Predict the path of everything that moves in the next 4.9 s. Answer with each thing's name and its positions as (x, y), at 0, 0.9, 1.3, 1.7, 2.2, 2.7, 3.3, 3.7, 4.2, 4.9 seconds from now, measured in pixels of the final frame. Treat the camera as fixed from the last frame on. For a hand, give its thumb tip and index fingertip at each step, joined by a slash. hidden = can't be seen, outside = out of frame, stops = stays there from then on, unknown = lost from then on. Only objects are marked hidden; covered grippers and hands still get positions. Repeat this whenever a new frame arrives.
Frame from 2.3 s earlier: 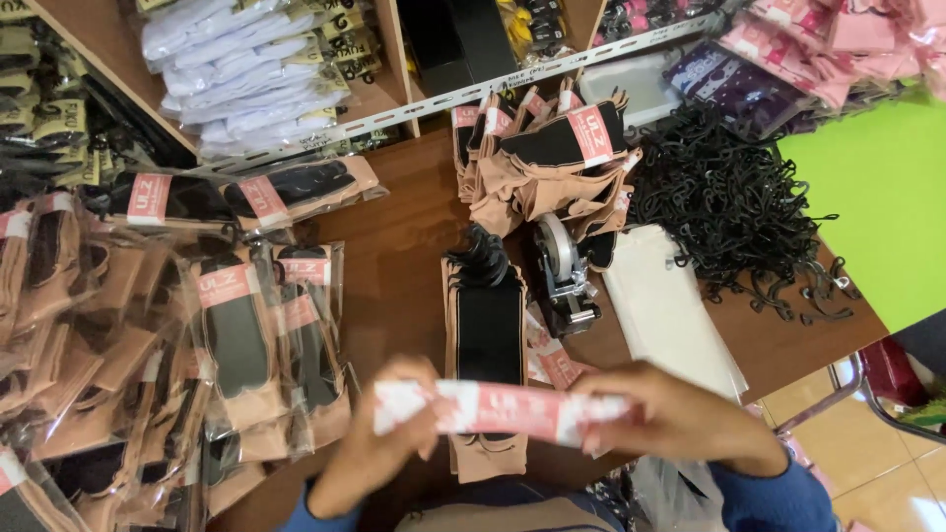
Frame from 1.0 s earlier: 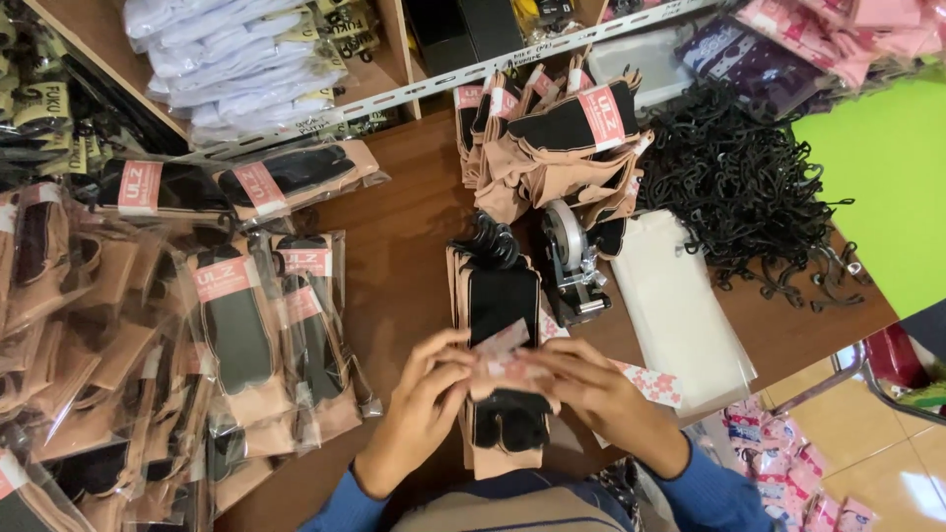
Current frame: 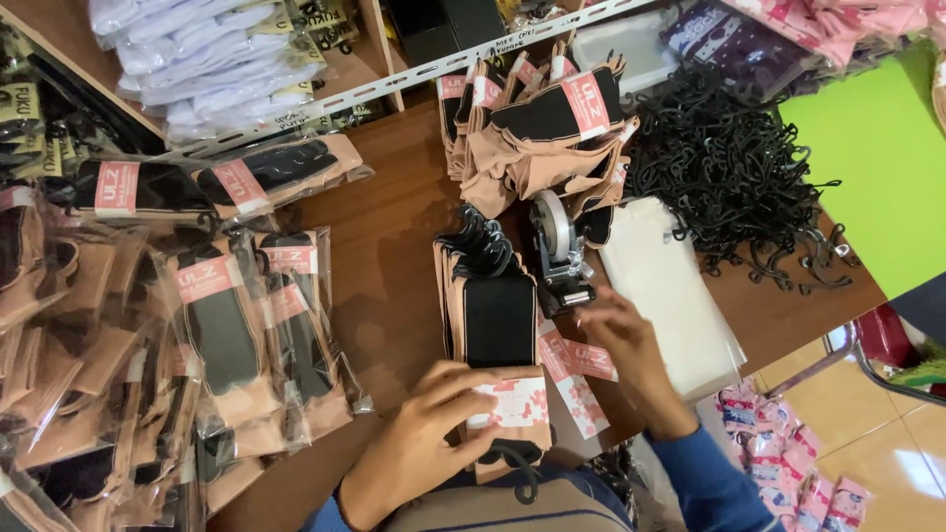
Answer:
pink floral ULZ label band: (507, 402) (507, 405) (490, 386) (612, 95) (611, 78) stops
beige and black sock pair: (508, 417) (508, 426) (494, 416) (576, 146) (576, 107) stops
pink floral ULZ label band: (571, 384) (571, 384) (571, 384) (571, 384) (559, 362) (545, 435) (490, 320) (489, 317) (494, 357) (506, 393)
beige and black sock pair: (500, 322) (500, 322) (500, 322) (500, 322) (500, 322) (500, 322) (500, 322) (491, 364) (498, 391) (506, 416)
left hand: (497, 428)/(486, 421) (498, 432)/(481, 428) (465, 404)/(464, 370) (370, 360)/(385, 333) (424, 355)/(427, 331) (503, 460)/(501, 364) (434, 318)/(435, 313) (459, 316)/(444, 297) (456, 381)/(463, 351) (494, 417)/(480, 403)
right hand: (586, 316)/(579, 315) (532, 406)/(533, 374) (538, 410)/(511, 378) (656, 147)/(660, 133) (554, 360)/(563, 339) (547, 442)/(546, 422) (556, 325)/(540, 309) (520, 324)/(527, 285) (536, 377)/(528, 373) (588, 317)/(580, 311)

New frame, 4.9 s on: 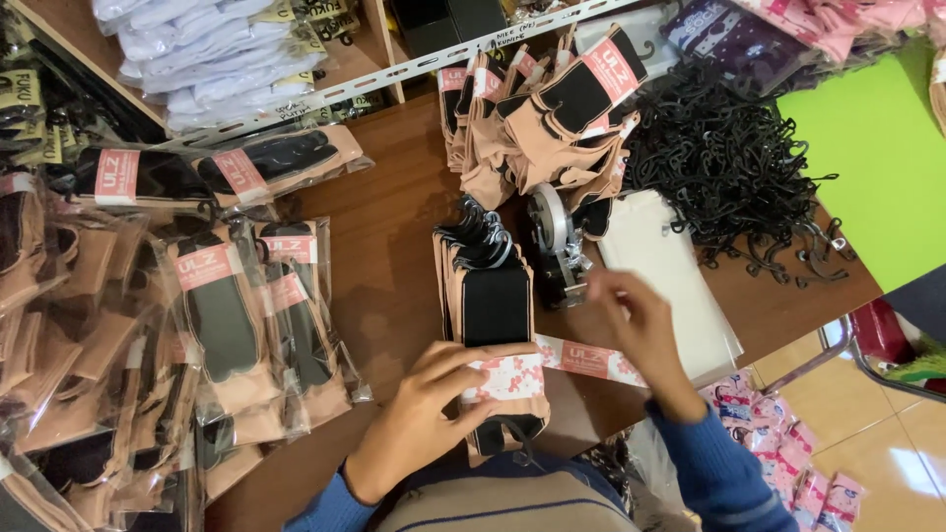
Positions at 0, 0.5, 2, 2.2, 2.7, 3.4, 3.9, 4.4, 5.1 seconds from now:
pink floral ULZ label band: (506, 378) (502, 382) (618, 92) (627, 82) stops
beige and black sock pair: (506, 399) (501, 402) (576, 153) (583, 105) stops
pink floral ULZ label band: (587, 359) (587, 359) (587, 359) (587, 359) (585, 360) (515, 398) (492, 309) (491, 305) (501, 380)
beige and black sock pair: (495, 306) (495, 306) (495, 306) (495, 306) (495, 306) (495, 306) (495, 306) (488, 349) (496, 401)
left hand: (493, 403)/(480, 390) (491, 405)/(479, 393) (378, 340)/(403, 314) (384, 338)/(398, 309) (429, 337)/(430, 305) (468, 386)/(468, 373) (435, 310)/(442, 298) (463, 306)/(448, 269) (468, 397)/(488, 386)
right hand: (587, 307)/(579, 301) (577, 315)/(573, 312) (650, 127)/(651, 135) (653, 208)/(657, 185) (581, 367)/(582, 343) (550, 403)/(539, 383) (544, 321)/(533, 305) (525, 311)/(532, 270) (547, 400)/(523, 392)

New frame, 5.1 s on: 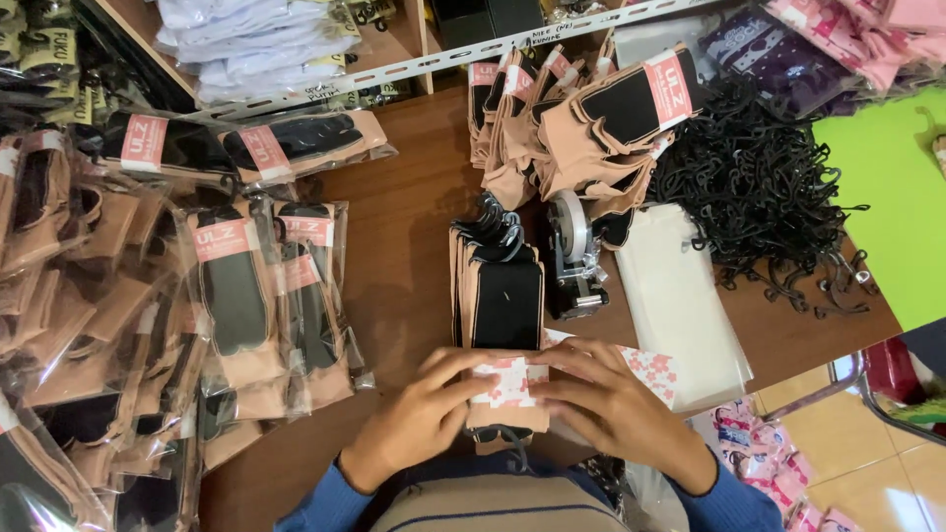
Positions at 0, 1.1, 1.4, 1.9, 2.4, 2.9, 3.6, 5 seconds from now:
pink floral ULZ label band: (508, 381) (514, 389) (516, 390) (498, 377) (672, 70) (663, 138) (653, 136) (653, 136)
beige and black sock pair: (507, 403) (510, 408) (513, 409) (498, 402) (622, 108) (597, 145) (608, 157) (608, 157)
pink floral ULZ label band: (591, 369) (591, 369) (591, 369) (591, 369) (591, 369) (591, 369) (576, 368) (453, 357)
beige and black sock pair: (508, 307) (508, 307) (508, 307) (508, 307) (506, 335) (490, 345) (458, 389) (464, 390)
stack of beige and black socks with hooks: (501, 318) (501, 318) (501, 318) (501, 318) (500, 325) (484, 335) (451, 374) (444, 377)
left hand: (474, 395)/(495, 387) (500, 408)/(485, 402) (505, 409)/(491, 399) (478, 389)/(478, 348) (517, 362)/(448, 274) (494, 371)/(432, 309) (471, 426)/(384, 347) (427, 359)/(406, 311)
right hand: (553, 407)/(530, 396) (587, 329)/(587, 321) (568, 372)/(553, 360) (549, 395)/(525, 364) (684, 108)/(699, 98) (582, 123)/(591, 80) (592, 372)/(601, 362) (491, 355)/(494, 300)

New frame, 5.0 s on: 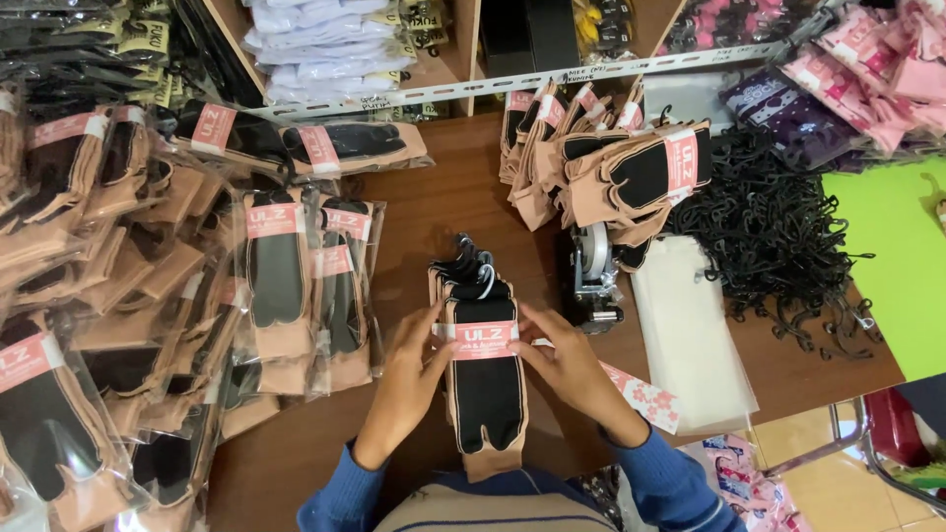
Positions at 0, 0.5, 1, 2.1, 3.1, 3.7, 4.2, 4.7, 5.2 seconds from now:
pink floral ULZ label band: (483, 340) (491, 387) (498, 399) (496, 403) (668, 156) stops
beige and black sock pair: (486, 378) (493, 412) (495, 421) (495, 423) (624, 171) stops
pink floral ULZ label band: hidden (602, 376) (602, 376) (602, 376) (602, 376) (595, 379) (570, 405) (490, 304) (489, 319)
beige and black sock pair: hidden (484, 327) (484, 327) (484, 327) (484, 327) (482, 357) (490, 353) stops
left hand: (455, 344)/(438, 300) (453, 410)/(479, 384) (485, 429)/(477, 409) (492, 424)/(484, 405) (396, 346)/(399, 322) (494, 388)/(440, 303) (514, 453)/(482, 343) (421, 315)/(416, 287) (461, 324)/(450, 309)
right hand: (513, 349)/(520, 300) (544, 402)/(514, 398) (614, 306)/(598, 302) (513, 405)/(514, 374) (695, 212)/(718, 191) (602, 392)/(609, 372) (575, 414)/(569, 400) (548, 326)/(551, 288) (517, 336)/(523, 308)

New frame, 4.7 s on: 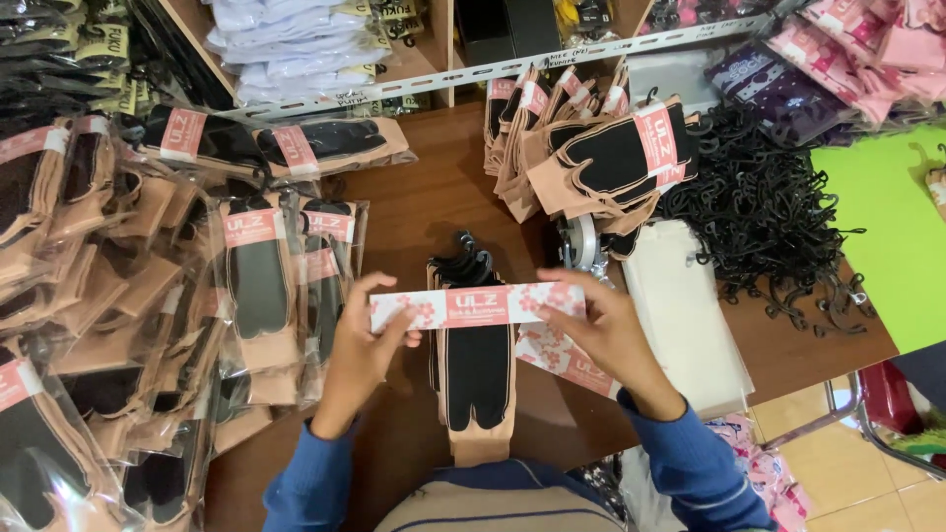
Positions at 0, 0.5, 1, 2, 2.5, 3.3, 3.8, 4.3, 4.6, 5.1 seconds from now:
pink floral ULZ label band: (476, 306) (477, 317) (475, 344) (487, 389) (480, 392) (465, 379) (648, 146) stops
beige and black sock pair: (476, 369) (478, 360) (479, 377) (485, 409) (480, 412) (468, 405) (606, 172) stops
pink floral ULZ label band: (585, 365) (585, 365) (585, 365) (585, 365) (585, 365) (585, 365) (585, 365) (578, 364) (585, 354) (473, 315)
left hand: (407, 319)/(401, 289) (450, 324)/(438, 309) (444, 375)/(454, 352) (475, 413)/(469, 407) (473, 416)/(462, 409) (459, 396)/(456, 363) (382, 355)/(390, 336) (428, 356)/(404, 317) (464, 420)/(440, 342) (404, 325)/(399, 305)
right hand: (539, 322)/(540, 284) (508, 332)/(513, 304) (518, 376)/(500, 362) (603, 298)/(588, 297) (596, 334)/(595, 330) (512, 401)/(494, 368) (684, 191)/(703, 173) (589, 366)/(601, 355) (588, 403)/(588, 383) (533, 323)/(536, 299)

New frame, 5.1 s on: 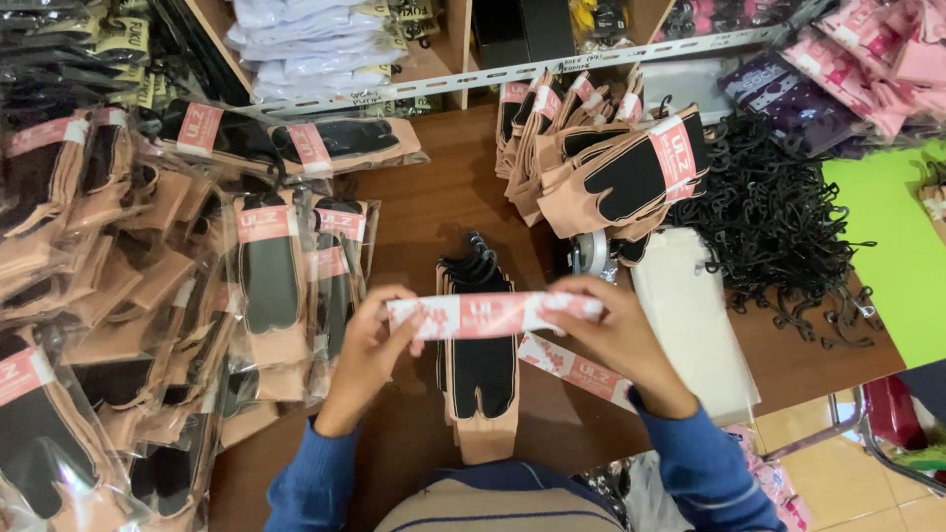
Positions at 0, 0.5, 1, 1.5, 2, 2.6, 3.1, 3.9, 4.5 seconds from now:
pink floral ULZ label band: (489, 315) (486, 315) (489, 321) (492, 376) (494, 377) (493, 381) (481, 355) (574, 218) (642, 118)
beige and black sock pair: (483, 369) (486, 356) (488, 365) (491, 398) (493, 399) (492, 403) (483, 388) (583, 144) (599, 141)
left hand: (416, 322)/(411, 303) (458, 322)/(445, 317) (455, 351)/(460, 335) (451, 392)/(478, 379) (483, 402)/(476, 398) (486, 405)/(475, 396) (438, 348)/(445, 338) (402, 334)/(406, 322) (468, 310)/(472, 275)
right hand: (544, 324)/(548, 300) (517, 326)/(519, 312) (520, 348)/(521, 340) (587, 337)/(572, 323) (612, 326)/(606, 330) (519, 382)/(509, 356) (520, 372)/(510, 360) (591, 117)/(589, 99) (605, 341)/(596, 312)

